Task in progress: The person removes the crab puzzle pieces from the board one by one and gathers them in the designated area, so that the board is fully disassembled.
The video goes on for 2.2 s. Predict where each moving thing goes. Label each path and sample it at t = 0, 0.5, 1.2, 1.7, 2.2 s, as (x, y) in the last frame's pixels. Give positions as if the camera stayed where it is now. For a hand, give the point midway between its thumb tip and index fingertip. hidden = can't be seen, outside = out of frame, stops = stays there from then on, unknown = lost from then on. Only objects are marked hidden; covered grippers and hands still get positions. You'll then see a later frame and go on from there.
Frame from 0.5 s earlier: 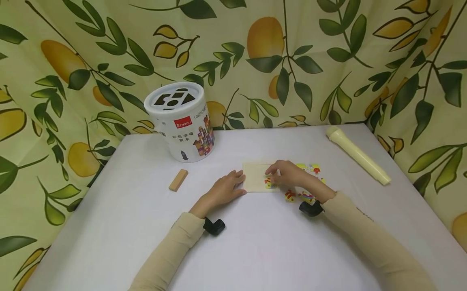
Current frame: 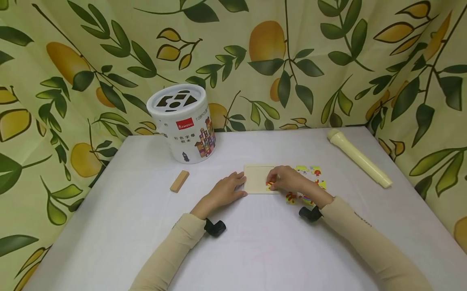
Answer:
colorful crab puzzle piece: (271, 185) (272, 184) (275, 184) (298, 184) hidden
right hand: (271, 188) (274, 184) (279, 177) (303, 179) unknown

